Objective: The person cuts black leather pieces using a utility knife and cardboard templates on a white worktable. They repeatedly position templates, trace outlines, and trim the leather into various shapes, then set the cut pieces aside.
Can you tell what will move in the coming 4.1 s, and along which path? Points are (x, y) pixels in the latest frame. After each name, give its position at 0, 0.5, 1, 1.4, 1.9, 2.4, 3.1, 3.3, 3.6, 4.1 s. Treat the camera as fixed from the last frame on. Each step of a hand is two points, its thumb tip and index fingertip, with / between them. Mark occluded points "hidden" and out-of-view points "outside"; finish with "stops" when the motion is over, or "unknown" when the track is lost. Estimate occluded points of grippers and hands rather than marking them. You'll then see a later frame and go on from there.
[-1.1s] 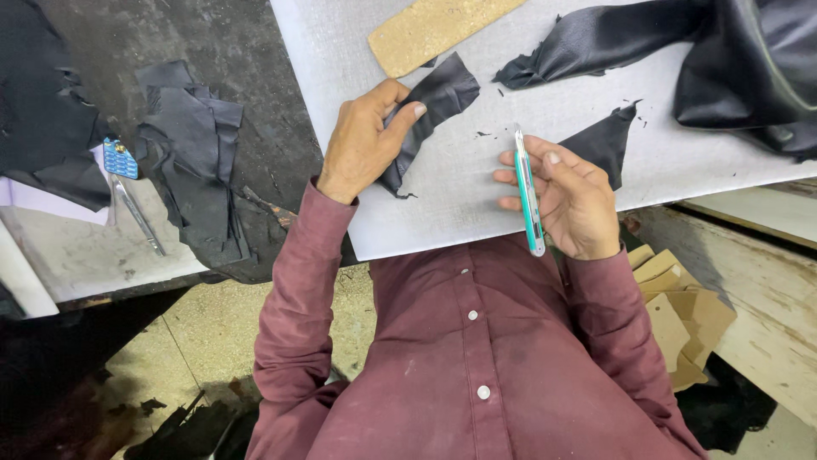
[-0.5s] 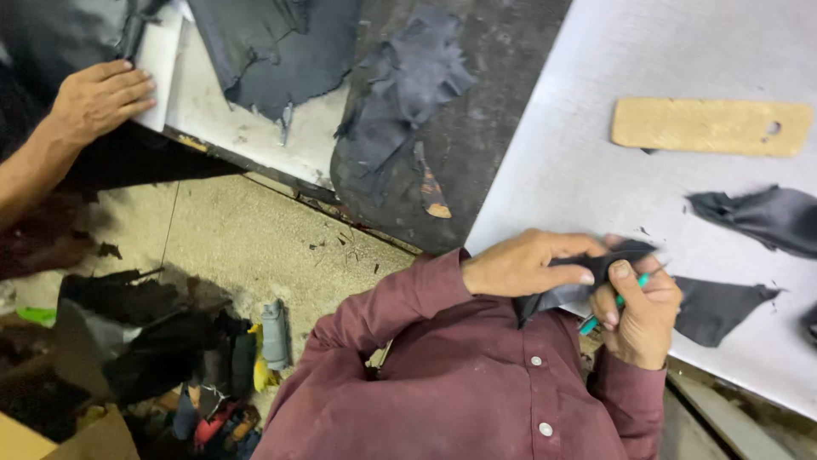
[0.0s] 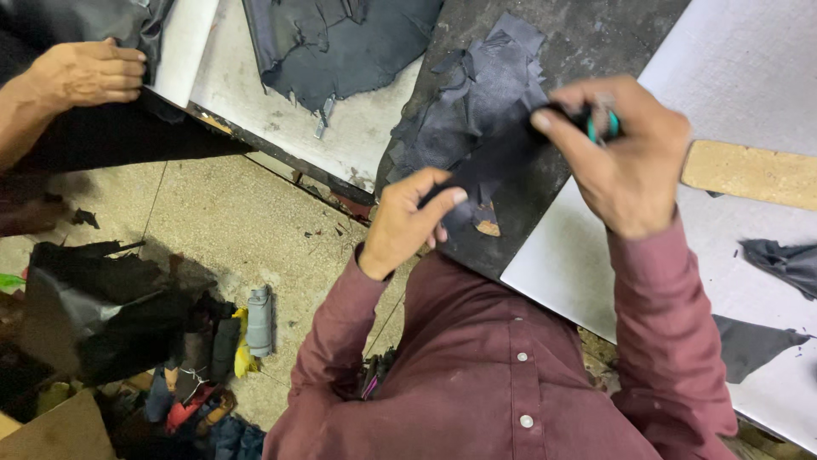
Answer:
teal utility knife: (600, 123) (623, 326) (738, 385) (715, 404) outside outside (812, 342) (779, 347) (804, 369) (691, 349)
oblong cut black leather piece: (498, 156) (472, 133) stops
long cardboard template with hole: (760, 175) (760, 175) (763, 85) (706, 77) (706, 77) (706, 77) (706, 77) hidden hidden hidden
triangular black leather scrap: (751, 345) (751, 345) (751, 345) (715, 374) hidden hidden hidden hidden hidden hidden
large black leather hide with narrow flap: (789, 264) (789, 264) (789, 264) outside outside outside (814, 310) (760, 320) (753, 325) (775, 334)
left hand: (460, 196)/(463, 185) (526, 218)/(526, 203) (716, 142)/(765, 92) (746, 272)/(736, 253) (650, 245)/(640, 228) (711, 208)/(696, 185) (616, 234)/(627, 216) (570, 284)/(566, 251) (660, 348)/(685, 256) (612, 323)/(626, 230)
right hand: (534, 100)/(560, 82) (607, 306)/(628, 292) (728, 358)/(750, 368) (690, 397)/(694, 396) (777, 403)/outside outside (800, 319)/(810, 316) (770, 340)/(789, 328) (785, 361)/(809, 349) (676, 327)/(710, 277)

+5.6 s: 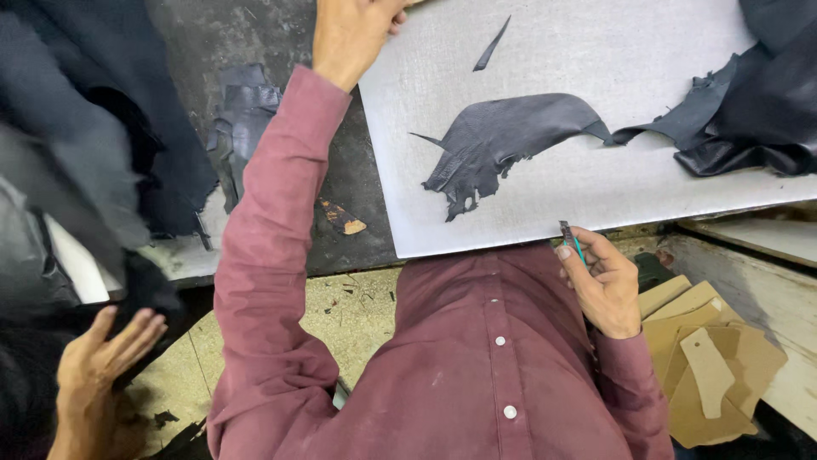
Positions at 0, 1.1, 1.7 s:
teal utility knife: (576, 245) (611, 207) (522, 159)
right hand: (564, 251)/(566, 231) (600, 202)/(610, 187) (489, 178)/(463, 162)

